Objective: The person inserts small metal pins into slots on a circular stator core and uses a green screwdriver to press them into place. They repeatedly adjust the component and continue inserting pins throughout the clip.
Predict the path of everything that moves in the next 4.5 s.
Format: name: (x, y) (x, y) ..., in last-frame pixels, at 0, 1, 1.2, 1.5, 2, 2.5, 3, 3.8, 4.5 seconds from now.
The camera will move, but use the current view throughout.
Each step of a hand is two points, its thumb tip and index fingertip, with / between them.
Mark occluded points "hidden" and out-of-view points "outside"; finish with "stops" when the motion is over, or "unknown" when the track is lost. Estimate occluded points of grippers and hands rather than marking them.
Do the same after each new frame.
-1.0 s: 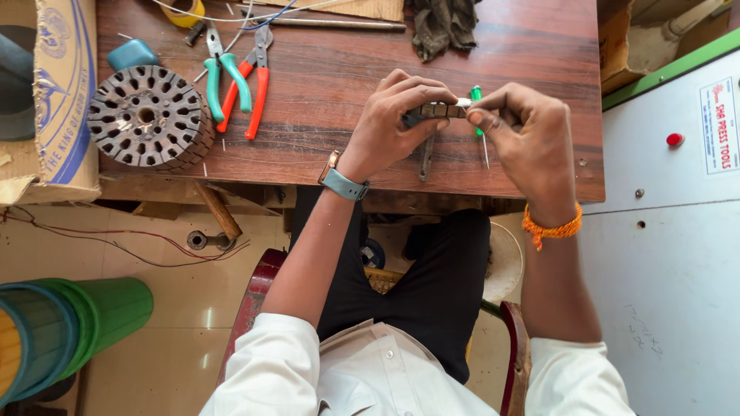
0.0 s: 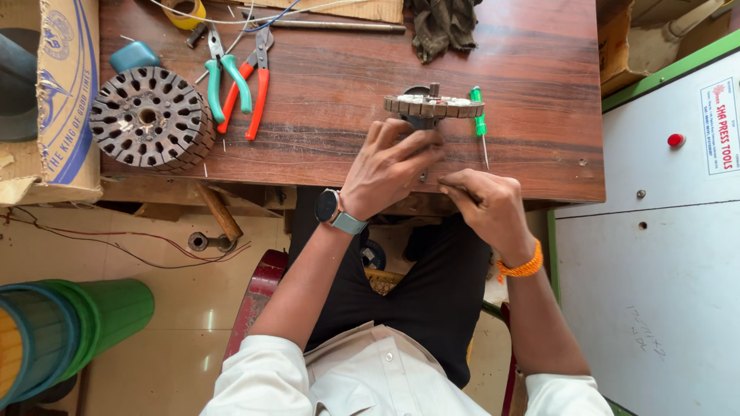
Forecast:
left hand: (431, 174)/(438, 152) (430, 137)/(431, 132) (429, 130)/(430, 127) (429, 124)/(422, 122) (444, 126)/(448, 94) (441, 125)/(447, 96) (433, 124)/(442, 95) (431, 136)/(429, 133) (431, 124)/(430, 124)
right hand: (446, 185)/(445, 177) (443, 87)/(449, 91) (442, 76)/(449, 78) (466, 46)/(473, 46) (484, 84)/(492, 89) (463, 121)/(468, 123) (437, 153)/(438, 148) (448, 105)/(458, 104) (441, 68)/(447, 69)

